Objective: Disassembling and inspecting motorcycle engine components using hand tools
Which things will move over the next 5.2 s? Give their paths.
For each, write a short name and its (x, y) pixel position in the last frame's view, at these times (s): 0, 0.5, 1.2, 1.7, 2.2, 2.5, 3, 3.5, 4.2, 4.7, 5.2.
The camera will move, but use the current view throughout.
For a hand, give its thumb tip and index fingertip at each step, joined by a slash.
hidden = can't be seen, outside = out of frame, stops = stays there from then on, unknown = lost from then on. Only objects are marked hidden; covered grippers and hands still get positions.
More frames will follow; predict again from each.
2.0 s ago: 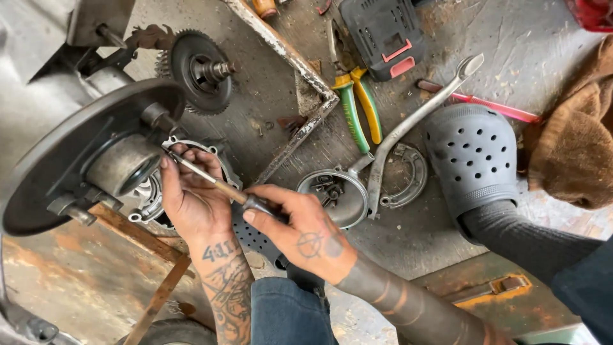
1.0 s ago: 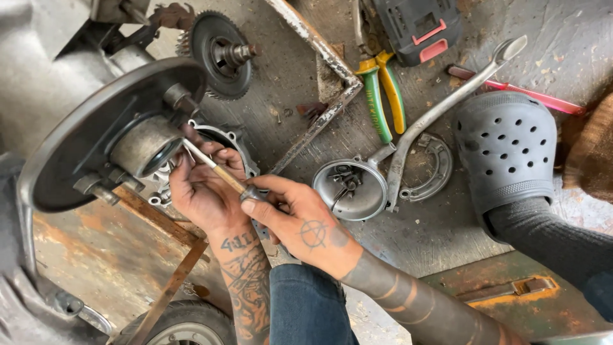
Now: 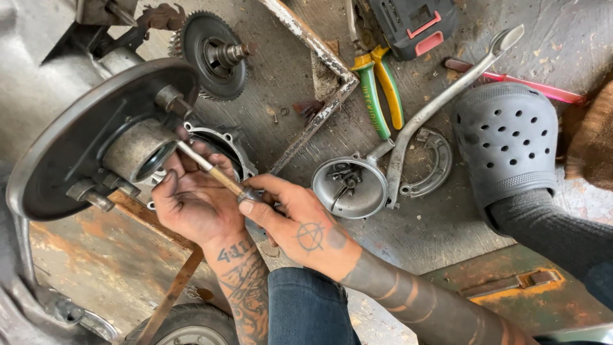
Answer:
screwdriver with dark handle: (233, 186) (238, 187) (233, 186) (239, 190) (249, 198) (256, 212) (264, 215) (257, 213) (256, 220) stops
left hand: (170, 176)/(172, 141) (178, 183)/(177, 153) (171, 186)/(169, 142) (188, 160)/(188, 152) (200, 159)/(198, 158) (206, 171)/(214, 163) (213, 188)/(228, 165) (221, 210)/(232, 184) (225, 217)/(238, 192) (217, 218)/(233, 201) (208, 219)/(229, 209)
right hand: (253, 207)/(244, 192) (253, 206)/(249, 188) (247, 204)/(242, 189) (247, 211)/(259, 204) (257, 211)/(265, 212) (258, 214)/(262, 225) (266, 209)/(266, 221) (272, 221)/(281, 210) (266, 217)/(269, 223) (272, 209)/(273, 217) (275, 208)/(274, 217)

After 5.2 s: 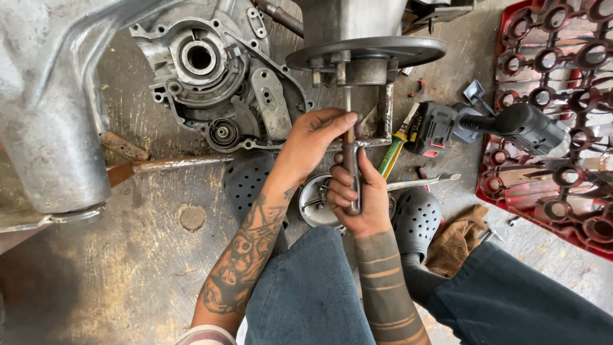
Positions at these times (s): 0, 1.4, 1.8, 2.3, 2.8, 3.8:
left hand: (355, 117)/(354, 124) (354, 116)/(353, 127) (358, 119)/(356, 121) (351, 120)/(354, 111) (353, 124)/(352, 108) (352, 124)/(357, 111)
right hand: (366, 149)/(341, 157) (361, 148)/(336, 152) (361, 148)/(344, 154) (364, 150)/(343, 150) (337, 162)/(376, 129) (372, 157)/(359, 128)

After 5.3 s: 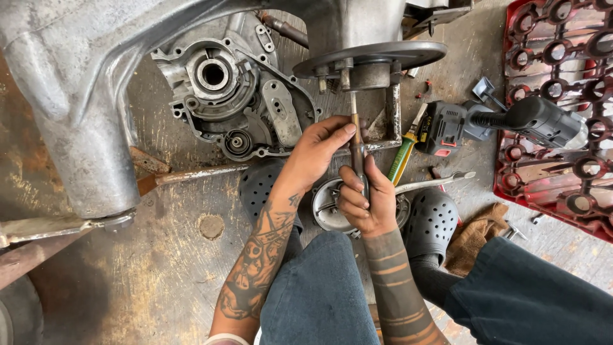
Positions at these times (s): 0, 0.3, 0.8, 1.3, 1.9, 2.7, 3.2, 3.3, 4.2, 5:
screwdriver with dark handle: (356, 146) (353, 147) (355, 143) (355, 145) (371, 131) (379, 123) (380, 124) (379, 123) (382, 127) (434, 124)
left hand: (353, 129)/(360, 123) (352, 128)/(359, 124) (355, 127)/(359, 128) (360, 128)/(359, 129) (365, 121)/(345, 100) (369, 108)/(357, 58) (366, 110)/(361, 60) (369, 113)/(360, 60) (349, 84)/(329, 61) (371, 77)/(340, 37)
right hand: (376, 155)/(354, 148) (351, 161)/(358, 142) (352, 157)/(361, 126) (357, 158)/(362, 131) (354, 149)/(355, 123) (364, 148)/(360, 119) (364, 149)/(361, 119) (363, 148)/(361, 119) (373, 149)/(359, 141) (417, 149)/(402, 151)

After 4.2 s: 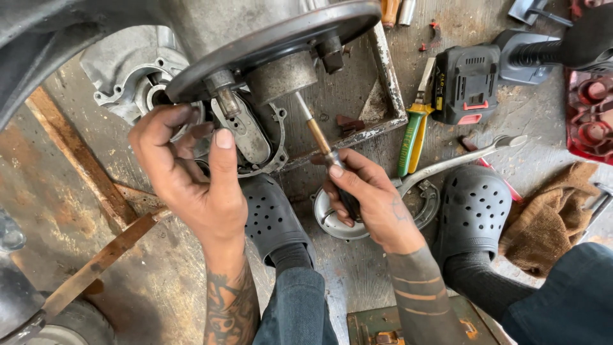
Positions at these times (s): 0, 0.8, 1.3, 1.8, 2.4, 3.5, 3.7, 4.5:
screwdriver with dark handle: (327, 150) (395, 135) (387, 122) (376, 123) (353, 93) (283, 114) stops
left hand: (223, 132)/(186, 109) (246, 115)/(171, 79) (241, 118)/(164, 78) (236, 121)/(167, 80) (233, 125)/(161, 82) (223, 125)/(156, 82) stops
right hand: (335, 171)/(318, 162) (398, 161)/(380, 164) (384, 151)/(374, 139) (374, 152)/(369, 136) (351, 120)/(361, 81) (314, 75)/(314, 61) (317, 70)/(315, 62) (327, 59)/(317, 68)

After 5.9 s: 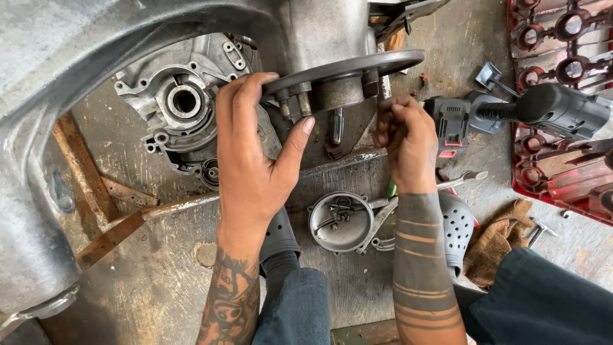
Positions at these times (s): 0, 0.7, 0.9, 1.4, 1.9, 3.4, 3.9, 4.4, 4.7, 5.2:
curved metal brake shoe: (195, 141) (195, 141) (195, 141) (195, 141) (195, 141) (176, 161) (231, 253) (289, 255) (321, 246) (334, 181)
left hand: (311, 119)/(272, 75) (309, 118)/(271, 76) (310, 118)/(272, 74) (230, 112)/(183, 74) (267, 149)/(252, 130) (163, 172)/(146, 160) (197, 245)/(190, 228) (237, 241)/(241, 214) (254, 240)/(260, 205) (267, 189)/(276, 160)
right hand: (400, 108)/(385, 105) (382, 89)/(366, 106) (384, 94)/(364, 109) (367, 144)/(354, 147) (345, 159)/(339, 158) (346, 158)/(344, 162) (340, 173)/(338, 161) (348, 202)/(346, 161) (387, 177)/(372, 144) (390, 162)/(362, 142)

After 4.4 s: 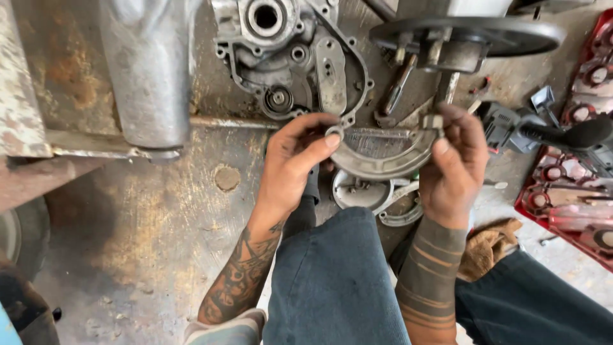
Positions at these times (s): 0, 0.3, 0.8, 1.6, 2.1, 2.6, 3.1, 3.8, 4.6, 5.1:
curved metal brake shoe: (385, 168) (421, 166) (453, 112) (467, 85) (460, 75) (460, 71) (469, 67) (470, 58) (472, 51) (473, 44)
left hand: (335, 143)/(335, 123) (362, 142)/(369, 115) (403, 93)/(408, 74) (399, 75)/(408, 55) (401, 83)/(403, 49) (398, 83)/(401, 47) (398, 83)/(400, 46) (401, 81)/(404, 44) (404, 68)/(403, 44) (402, 59)/(400, 35)
right hand: (441, 142)/(446, 107) (485, 129)/(476, 98) (483, 120)/(460, 96) (503, 98)/(477, 80) (474, 100)/(453, 91) (513, 93)/(472, 74) (502, 85)/(499, 60) (498, 75)/(504, 59) (514, 62)/(542, 37) (513, 60)/(538, 38)

